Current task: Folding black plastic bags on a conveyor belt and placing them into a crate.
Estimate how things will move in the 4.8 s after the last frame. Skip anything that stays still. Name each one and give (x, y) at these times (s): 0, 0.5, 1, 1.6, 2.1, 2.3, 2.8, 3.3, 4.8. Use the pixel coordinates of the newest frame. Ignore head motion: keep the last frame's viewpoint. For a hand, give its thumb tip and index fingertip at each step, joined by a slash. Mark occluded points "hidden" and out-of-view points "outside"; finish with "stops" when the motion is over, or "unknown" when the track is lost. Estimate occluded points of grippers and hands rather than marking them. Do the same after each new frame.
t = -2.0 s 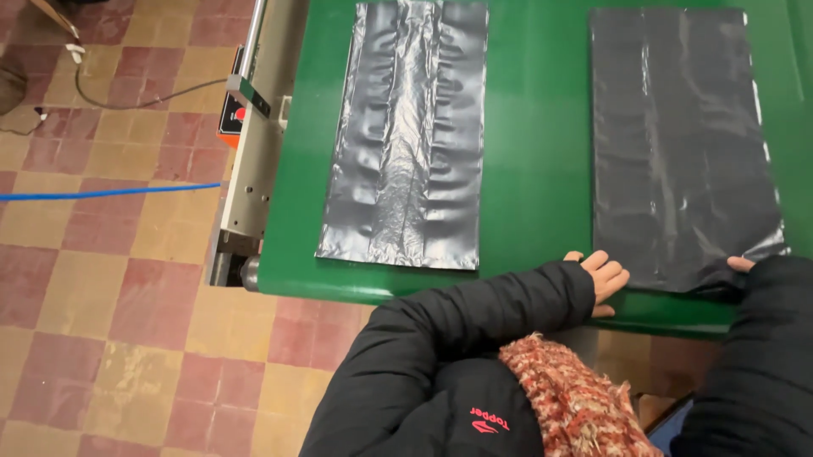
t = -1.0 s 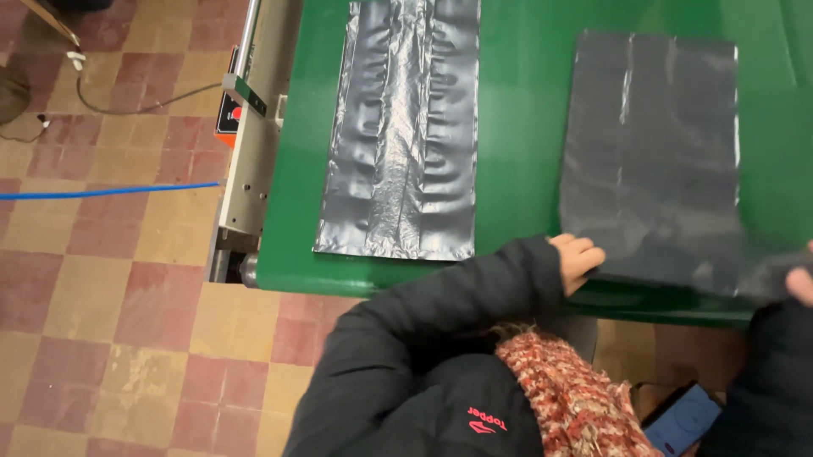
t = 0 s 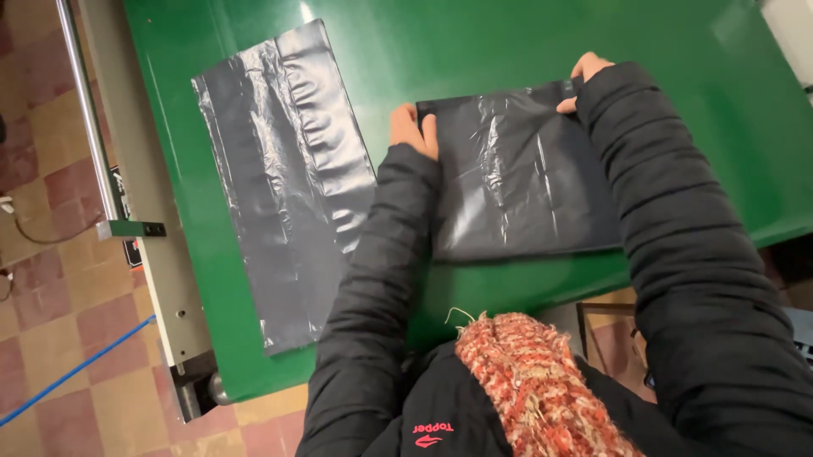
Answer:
black plastic bag: (518, 171) (549, 178) (582, 185) (557, 213) (489, 275) stops
black plastic bag: (282, 184) (282, 184) (282, 184) (282, 184) (312, 136) (303, 146) (367, 187) (394, 187) (417, 189)
left hand: (432, 119)/(417, 112) (416, 138)/(464, 150) (487, 236)/(483, 227) (524, 196)/(511, 186) (390, 271)/(380, 244) (380, 261)/(372, 244) (316, 291)/(318, 280) (313, 145)/(307, 142) (372, 196)/(391, 194)
right hand: (560, 104)/(578, 72) (617, 186)/(614, 176) (521, 242)/(516, 210) (616, 234)/(630, 217) (431, 264)/(428, 217) (392, 262)/(381, 223) (499, 266)/(495, 251) (416, 123)/(426, 90) (409, 235)/(401, 224)

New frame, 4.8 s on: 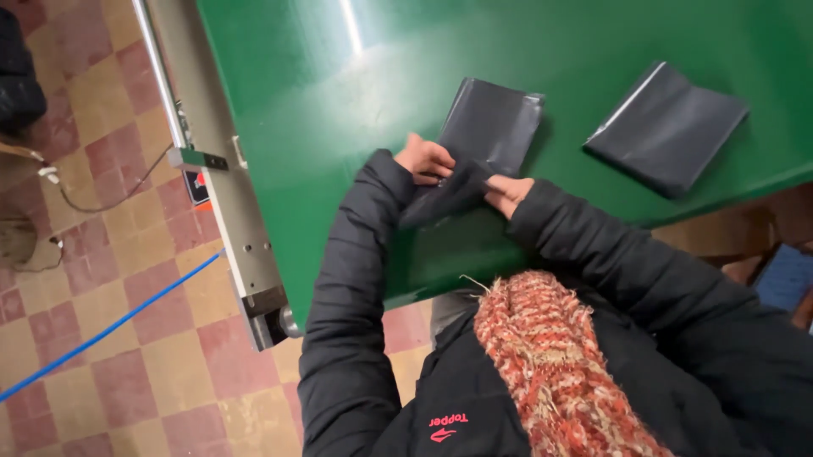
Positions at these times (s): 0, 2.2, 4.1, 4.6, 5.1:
black plastic bag: (479, 150) outside hidden hidden hidden
black plastic bag: hidden hidden (648, 47) (651, 1) (686, 94)
left hand: (431, 165)/(448, 160) (637, 147)/(604, 172) (619, 226)/(630, 183) (625, 166)/(626, 158) (607, 117)/(598, 102)
right hand: (481, 199)/(471, 190) outside unknown

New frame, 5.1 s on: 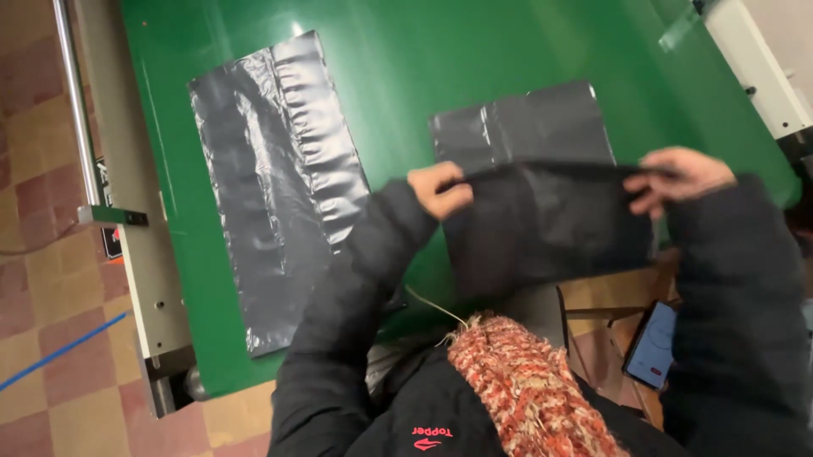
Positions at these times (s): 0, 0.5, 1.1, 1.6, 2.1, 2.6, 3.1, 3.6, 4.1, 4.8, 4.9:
black plastic bag: (540, 184) (537, 188) (532, 194) (560, 178) (567, 184) (589, 195) stops
black plastic bag: (282, 188) (282, 188) (282, 188) (282, 188) (282, 188) (282, 188) (317, 187) (377, 188) (386, 182) (394, 193) (391, 183)
left hand: (467, 195)/(463, 182) (459, 144)/(442, 136) (404, 177)/(450, 177) (492, 244)/(487, 228) (533, 186)/(518, 184) (470, 257)/(450, 216) (361, 287)/(353, 267) (295, 246)/(293, 233) (287, 143)/(274, 139) (280, 193)/(319, 181) (299, 198)/(310, 183)
right hand: (654, 184)/(641, 163) (553, 127)/(560, 89) (600, 201)/(592, 195) (559, 236)/(548, 210) (584, 214)/(573, 207) (579, 215)/(573, 208) (388, 281)/(370, 244) (489, 224)/(484, 206) (398, 110)/(402, 78) (437, 180)/(425, 177) (442, 176)/(431, 172)

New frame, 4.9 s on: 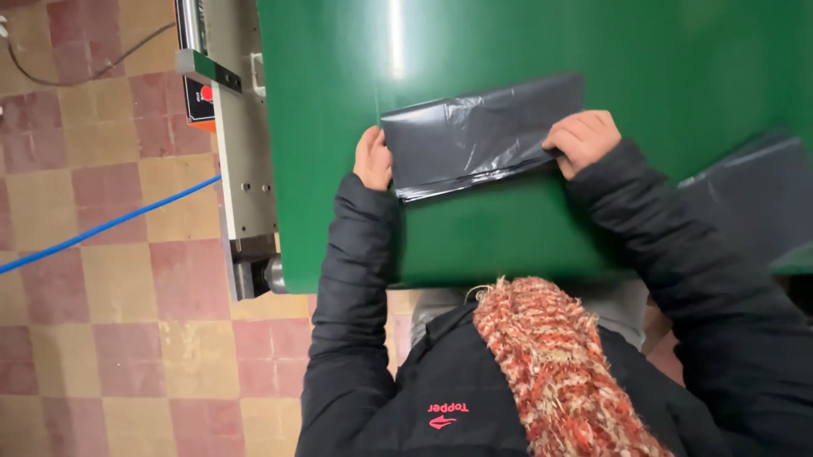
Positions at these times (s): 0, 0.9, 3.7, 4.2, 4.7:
black plastic bag: (480, 137) (520, 128) hidden hidden hidden
black plastic bag: hidden hidden hidden outside (622, 34)
left hand: (378, 148)/(386, 127) (483, 120)/(457, 111) (572, 195)/(550, 208) (607, 236)/(589, 228) (619, 217)/(617, 170)
right hand: (560, 149)/(551, 144) (523, 157)/(522, 157) unknown

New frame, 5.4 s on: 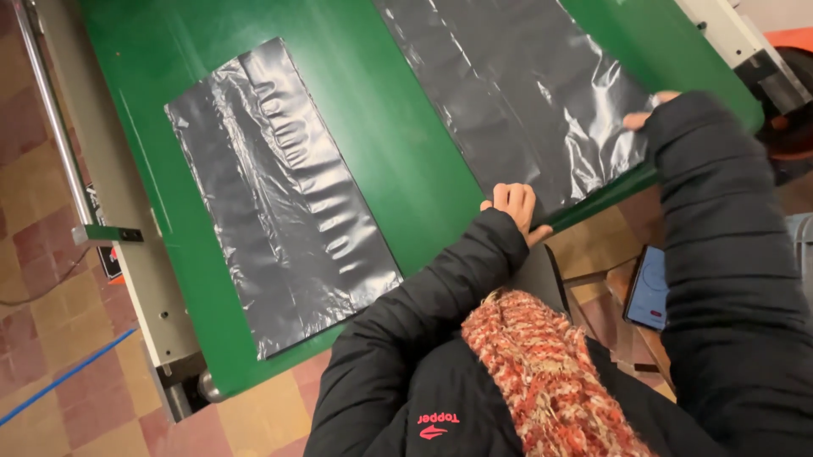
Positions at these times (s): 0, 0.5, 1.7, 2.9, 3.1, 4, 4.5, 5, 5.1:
black plastic bag: (518, 89) (512, 150) (504, 166) (525, 175) (524, 169) (503, 211) stops
black plastic bag: (280, 197) (280, 197) (280, 197) (280, 197) (280, 197) (152, 249) (265, 193) (292, 185) (328, 183)
left hand: (547, 230)/(526, 191) (447, 235)/(449, 223) (381, 154)/(429, 151) (491, 162)/(475, 159) (485, 163)/(463, 146) (302, 306)/(301, 296) (260, 155)/(251, 144) (313, 170)/(296, 162) (329, 174)/(335, 169)
right hand: (629, 110)/(651, 88) (673, 182)/(649, 166) (581, 158)/(574, 154) (549, 198)/(537, 182) (575, 199)/(591, 183) (410, 266)/(403, 259) (399, 127)/(390, 101) (383, 126)/(387, 96) (391, 130)/(389, 106)

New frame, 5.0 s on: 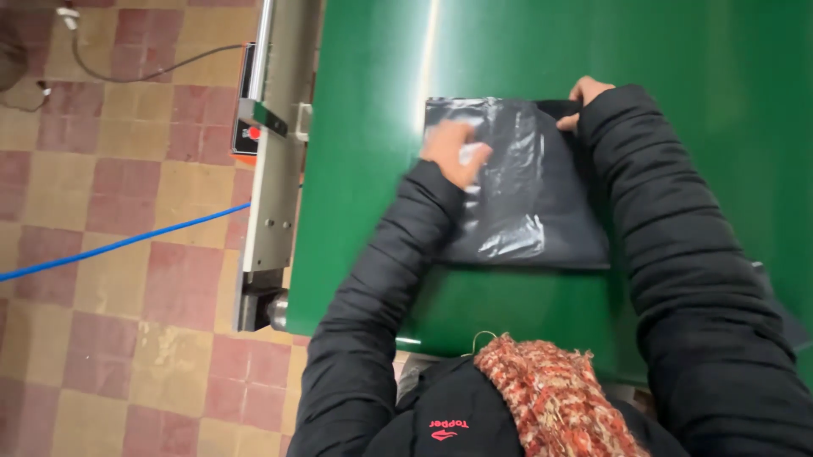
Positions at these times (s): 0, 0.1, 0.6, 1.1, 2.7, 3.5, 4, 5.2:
black plastic bag: (514, 182) (515, 178) (507, 164) (518, 160) (647, 199) hidden hidden hidden
left hand: (486, 150)/(471, 133) (495, 158)/(497, 153) (390, 116)/(447, 118) (451, 208)/(450, 198) (655, 176)/(646, 159) (634, 226)/(606, 230) (617, 246)/(602, 244) (655, 254)/(667, 203)
right hand: (559, 122)/(579, 90) (560, 128)/(571, 100) (574, 181)/(571, 174) (570, 204)/(560, 184) (707, 211)/(803, 158) unknown

